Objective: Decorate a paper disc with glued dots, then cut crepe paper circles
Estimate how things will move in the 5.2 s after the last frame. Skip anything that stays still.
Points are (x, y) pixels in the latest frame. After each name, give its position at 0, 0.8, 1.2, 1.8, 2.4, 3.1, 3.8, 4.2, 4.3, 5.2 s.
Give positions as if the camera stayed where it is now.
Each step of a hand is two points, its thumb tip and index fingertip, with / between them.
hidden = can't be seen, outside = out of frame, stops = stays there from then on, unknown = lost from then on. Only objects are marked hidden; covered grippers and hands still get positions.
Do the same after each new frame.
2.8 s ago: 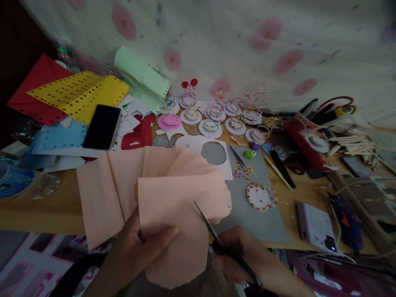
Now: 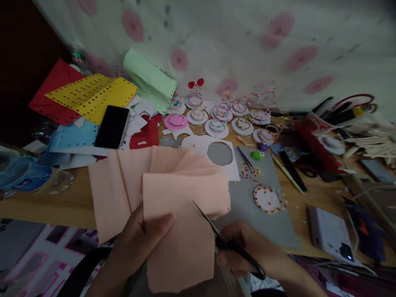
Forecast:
peach crepe paper sheet: (164, 195) (162, 201) (160, 199) (156, 191) (156, 191) (156, 191) (157, 193) (157, 193) (156, 192) (149, 190)
black-handled scissors: (222, 238) (221, 241) (219, 240) (213, 238) (214, 241) (213, 239) (214, 241) stops
left hand: (174, 208)/(171, 200) (172, 214)/(169, 197) (170, 213)/(171, 198) (162, 198)/(165, 191) (164, 199)/(167, 188) (166, 200)/(169, 187) (170, 202)/(175, 193) (165, 198)/(172, 185) (164, 195)/(170, 181) (170, 200)/(176, 184)
right hand: (215, 261)/(233, 270) (216, 266)/(239, 270) (213, 262)/(236, 267) (207, 271)/(234, 261) (210, 269)/(233, 267) (207, 264)/(233, 264) (210, 269)/(233, 262) (208, 268)/(235, 267) (210, 273)/(236, 263) (211, 277)/(235, 260)

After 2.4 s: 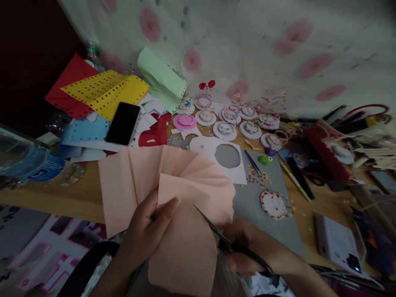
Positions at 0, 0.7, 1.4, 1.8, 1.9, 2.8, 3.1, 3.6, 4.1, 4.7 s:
peach crepe paper sheet: (170, 189) (169, 189) (170, 191) (170, 190) (170, 189) (162, 187) (160, 182) (161, 178) (155, 190) (168, 199)
black-handled scissors: (227, 242) (225, 240) (227, 242) (226, 242) (226, 243) (228, 243) (222, 227) (215, 222) (241, 199) (258, 178)
left hand: (178, 197)/(179, 186) (180, 198)/(181, 185) (184, 200)/(187, 192) (180, 196)/(184, 183) (179, 193)/(182, 179) (184, 199)/(187, 183) (185, 185)/(186, 175) (165, 181)/(164, 183) unknown
right hand: (227, 268)/(245, 269) (222, 263)/(244, 266) (226, 269)/(244, 264) (223, 267)/(246, 269) (225, 273)/(247, 265) (227, 277)/(247, 262) (220, 243)/(238, 247) (214, 241)/(218, 243) (223, 206)/(217, 207) (235, 187)/(238, 184)

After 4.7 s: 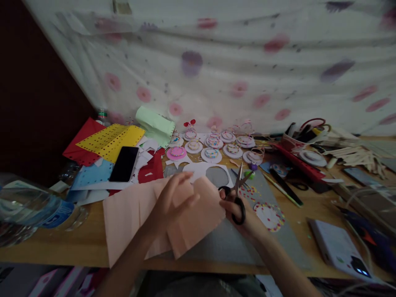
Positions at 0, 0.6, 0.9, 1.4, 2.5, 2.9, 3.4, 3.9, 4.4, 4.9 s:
peach crepe paper sheet: (166, 221) (166, 212) (169, 208) (169, 210) (168, 218) (157, 217) (163, 216) (161, 215) (157, 210) (155, 212)
black-handled scissors: (235, 191) (221, 178) (220, 182) (220, 185) (260, 205) (232, 199) (241, 228) (228, 222) (246, 282) (224, 276)
left hand: (194, 199)/(190, 178) (194, 184)/(187, 191) (200, 185)/(194, 190) (191, 182)/(193, 188) (221, 202)/(226, 206) unknown
right hand: (219, 202)/(223, 200) (209, 183)/(213, 184) (207, 188)/(212, 189) (206, 195)/(211, 193) (242, 227)/(244, 222) (209, 205)/(223, 213) (212, 223)/(217, 224) (210, 220)/(214, 227) (235, 288)/outside outside

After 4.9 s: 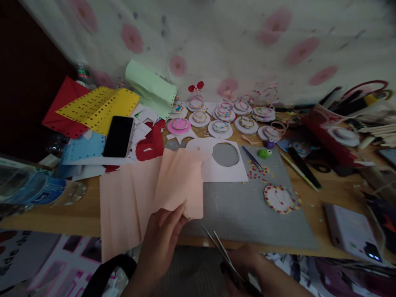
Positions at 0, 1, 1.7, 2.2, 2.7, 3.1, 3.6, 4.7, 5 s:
black-handled scissors: (230, 264) (226, 260) (228, 260) (229, 259) (229, 260) (230, 259) (222, 251) (207, 241) (206, 239)
left hand: (184, 204)/(183, 207) (194, 216)/(191, 208) (195, 221)/(189, 207) (195, 221)/(188, 207) (198, 222)/(192, 213) (196, 223)/(192, 213) (178, 213)/(177, 211) (177, 198)/(172, 221) (177, 198)/(173, 218)
right hand: outside (218, 295)/outside outside/(246, 293) (224, 296)/(246, 292) (227, 296)/(247, 290) outside/(249, 290) (215, 284)/(241, 273) (196, 256)/(218, 266) (197, 256)/(219, 265)

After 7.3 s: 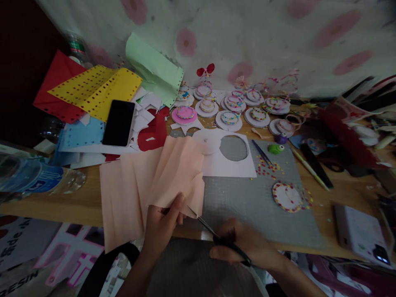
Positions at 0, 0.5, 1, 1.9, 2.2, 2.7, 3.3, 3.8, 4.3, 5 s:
black-handled scissors: (217, 237) (217, 236) (217, 237) (217, 234) (218, 234) (216, 234) (216, 233) (215, 233) (215, 232) (213, 229)
left hand: (183, 194)/(178, 223) (185, 195)/(179, 226) (183, 195)/(179, 224) (185, 196)/(184, 225) (186, 195)/(185, 225) (185, 196)/(184, 226) (187, 196)/(186, 226) (188, 196)/(187, 224) (191, 199)/(190, 221) (193, 205)/(195, 222)
right hand: (208, 259)/(233, 262) (207, 253)/(230, 265) (207, 257)/(232, 263) (206, 250)/(228, 262) (206, 249)/(223, 261) (205, 248)/(228, 262) (205, 246)/(225, 261) (204, 249)/(228, 261) (204, 247)/(225, 259) (202, 248)/(222, 259)

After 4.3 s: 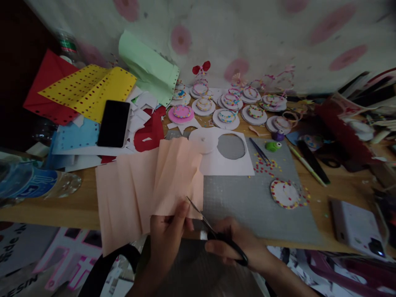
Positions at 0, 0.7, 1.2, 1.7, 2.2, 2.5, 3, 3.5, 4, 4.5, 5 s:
black-handled scissors: (213, 232) (211, 229) (211, 231) (210, 230) (209, 228) (209, 228) (210, 225) (210, 224) (211, 225) stops
left hand: (188, 200)/(188, 222) (191, 205)/(193, 223) (195, 211)/(194, 230) (185, 203)/(187, 229) (190, 207)/(189, 213) (190, 210)/(191, 224) (190, 211)/(189, 237) (192, 210)/(192, 227) (193, 211)/(192, 230) (195, 213)/(193, 220) (196, 213)/(195, 219)
right hand: (203, 248)/(224, 258) (200, 249)/(221, 259) (201, 249)/(220, 261) (200, 245)/(217, 261) (201, 240)/(209, 260) (200, 243)/(210, 259) (202, 239)/(205, 256) (204, 239)/(214, 264) (205, 237)/(217, 262) (209, 235)/(217, 264) (211, 234)/(217, 268)

